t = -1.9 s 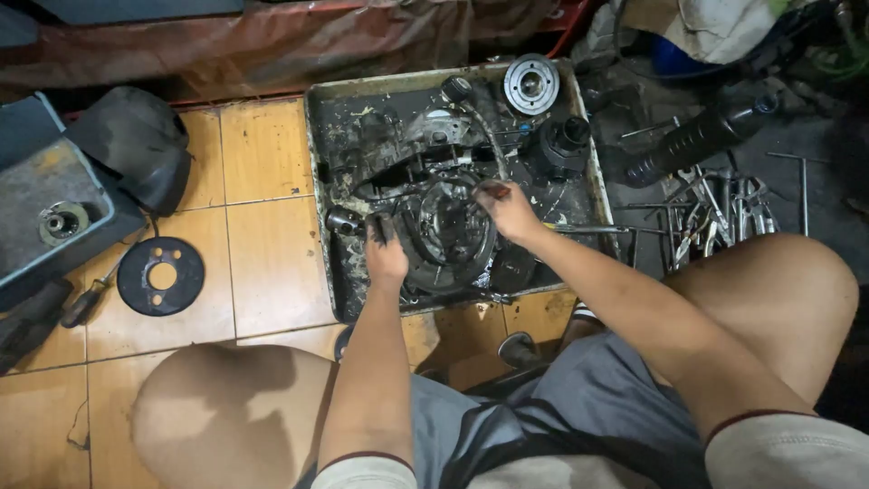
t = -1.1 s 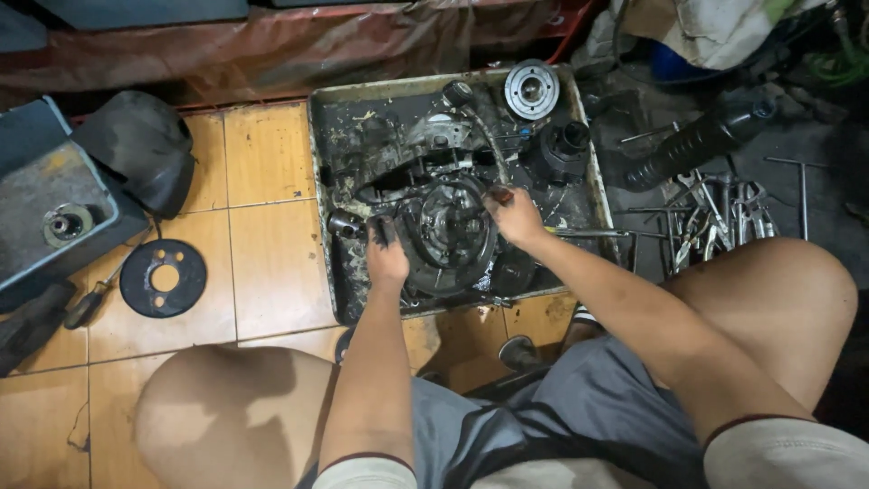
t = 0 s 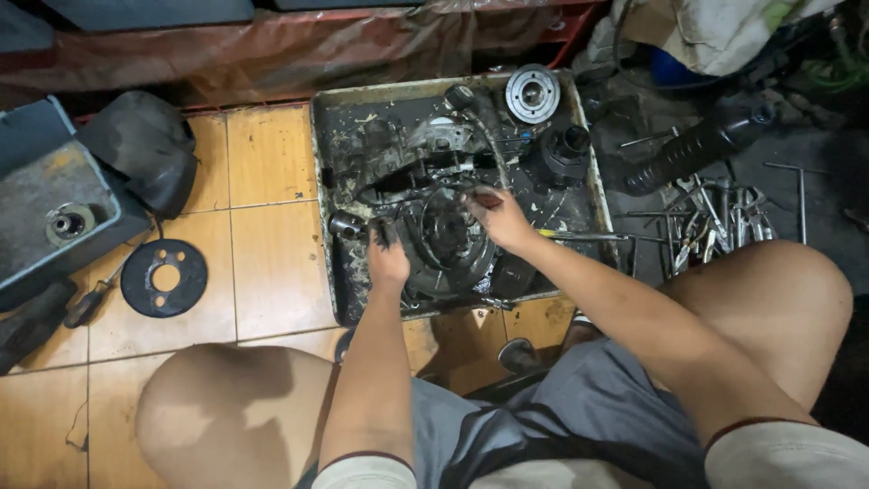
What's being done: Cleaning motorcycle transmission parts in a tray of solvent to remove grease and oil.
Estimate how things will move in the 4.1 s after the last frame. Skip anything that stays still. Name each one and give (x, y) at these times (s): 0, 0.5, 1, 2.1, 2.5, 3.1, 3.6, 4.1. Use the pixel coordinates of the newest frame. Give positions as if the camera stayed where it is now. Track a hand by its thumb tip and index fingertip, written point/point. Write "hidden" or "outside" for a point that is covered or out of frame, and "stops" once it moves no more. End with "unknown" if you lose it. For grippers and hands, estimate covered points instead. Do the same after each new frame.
dark-handled cleaning brush: (472, 201) (466, 208) (466, 213) (484, 219) (524, 217) (459, 244) (501, 261) (486, 278)
left hand: (386, 237)/(382, 233) (384, 232)/(378, 229) (391, 240)/(376, 234) (383, 210)/(364, 206) (388, 208)/(378, 213) (372, 253)/(361, 244) (387, 241)/(377, 237) (387, 227)/(380, 228)
right hand: (465, 191)/(474, 205) (460, 210)/(460, 210) (461, 220)/(464, 217) (484, 224)/(478, 219) (541, 232)/(541, 240) (489, 259)/(481, 256) (515, 285)/(522, 284) (496, 292)/(497, 297)

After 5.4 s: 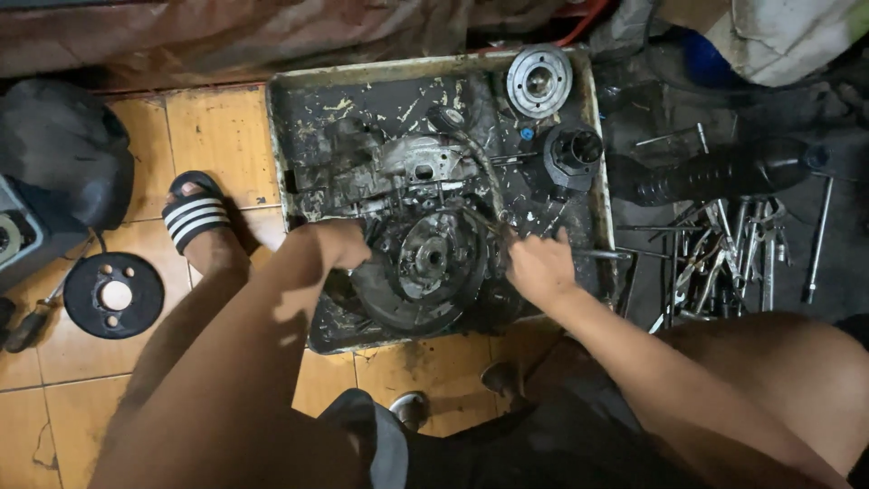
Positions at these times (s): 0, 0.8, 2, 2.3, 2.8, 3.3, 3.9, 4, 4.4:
dark-handled cleaning brush: (494, 230) (497, 229) (481, 285) (481, 279) (480, 275) (466, 275) (472, 265) (466, 274) (489, 252)
right hand: (513, 265)/(516, 252) (517, 261)/(524, 265) (492, 319)/(496, 316) (501, 308)/(504, 308) (500, 302)/(506, 304) (490, 308)/(495, 307) (497, 299)/(502, 299) (493, 308)/(497, 308) (512, 283)/(518, 285)

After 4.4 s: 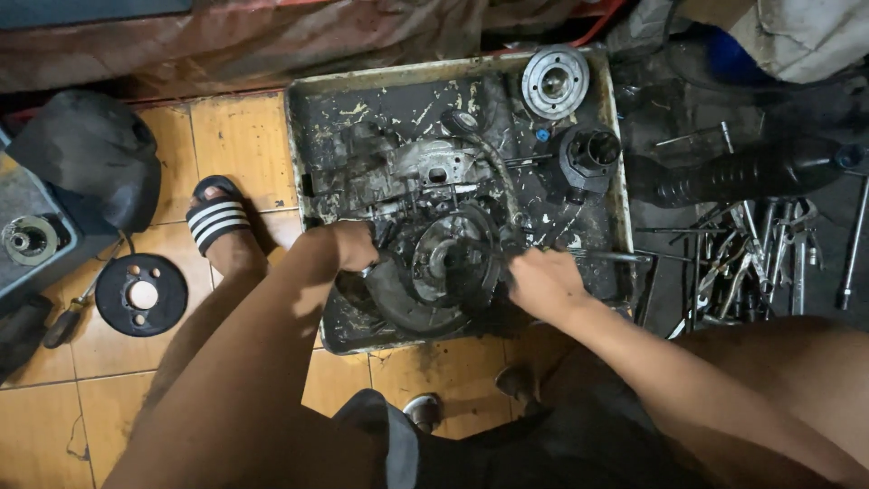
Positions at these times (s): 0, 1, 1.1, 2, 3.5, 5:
dark-handled cleaning brush: (500, 255) (485, 278) (482, 274) (467, 286) (479, 266) (466, 288)
right hand: (523, 287)/(528, 289) (504, 309)/(509, 310) (497, 302)/(502, 309) (498, 314)/(502, 318) (501, 292)/(490, 277) (489, 313)/(490, 310)

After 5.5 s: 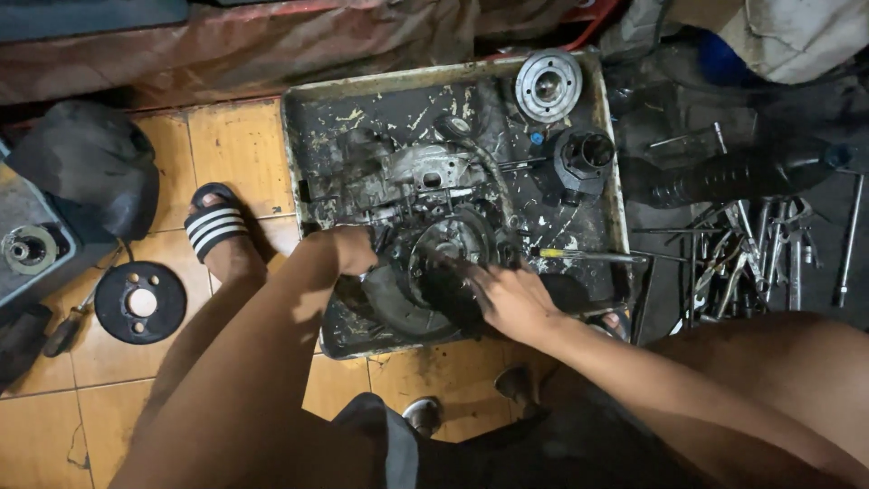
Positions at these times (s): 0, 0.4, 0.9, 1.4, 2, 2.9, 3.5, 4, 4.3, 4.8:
dark-handled cleaning brush: (462, 269) (461, 270) (462, 270) (450, 285) (482, 246) (468, 268) (469, 267) (444, 314) (431, 307) (407, 287)
left hand: (367, 262)/(361, 257) (367, 260)/(357, 265) (361, 265)/(352, 267) (361, 260)/(354, 268) (364, 258)/(358, 271) (369, 259)/(361, 269) (361, 255)/(357, 257) (339, 265)/(330, 272) (350, 270)/(333, 284) (319, 238)/(313, 229)
right hand: (472, 290)/(469, 280) (467, 283)/(464, 277) (469, 288)/(468, 280) (464, 311)/(461, 307) (494, 277)/(492, 268) (482, 293)/(480, 282) (484, 298)/(482, 290) (469, 346)/(470, 326) (440, 329)/(440, 307) (399, 300)/(402, 279)

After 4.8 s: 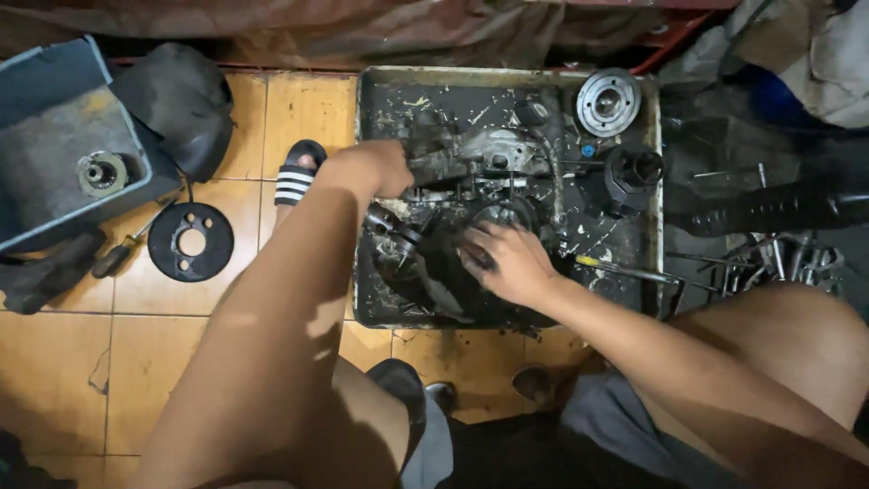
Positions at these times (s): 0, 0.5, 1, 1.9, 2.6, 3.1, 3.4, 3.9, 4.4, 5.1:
dark-handled cleaning brush: (470, 250) (459, 274) (454, 282) (462, 284) (518, 304) (548, 231) (504, 310) (547, 223) (523, 301) (515, 305)
left hand: (401, 187)/(391, 183) (414, 161)/(404, 159) (403, 164)/(396, 164) (416, 161)/(409, 163) (411, 166)/(402, 174) (409, 167)/(399, 178) (407, 169)/(397, 182) (410, 171)/(397, 186) (403, 175)/(390, 194) (399, 188)/(382, 191)
right hand: (461, 259)/(465, 242) (454, 287)/(460, 265) (459, 306)/(456, 273) (464, 303)/(459, 284) (513, 329)/(521, 322) (549, 251)/(553, 236) (514, 341)/(507, 328) (542, 234)/(543, 229) (524, 324)/(528, 317) (517, 324)/(524, 322)

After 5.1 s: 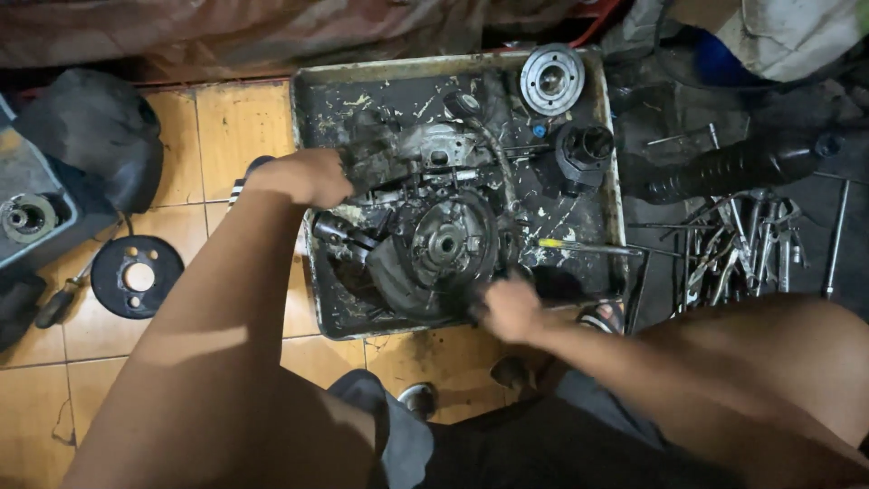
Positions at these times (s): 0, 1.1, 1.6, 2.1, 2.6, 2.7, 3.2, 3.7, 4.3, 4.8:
dark-handled cleaning brush: (478, 299) (503, 200) (514, 196) (501, 208) (487, 274) (461, 313) (499, 212) (443, 305) (459, 306) (509, 231)
right hand: (481, 318)/(489, 316) (510, 216)/(512, 218) (513, 207)/(508, 204) (519, 233)/(503, 215) (495, 295)/(502, 292) (479, 334)/(475, 319) (497, 231)/(495, 219) (460, 334)/(440, 301) (475, 332)/(468, 325) (505, 255)/(514, 252)

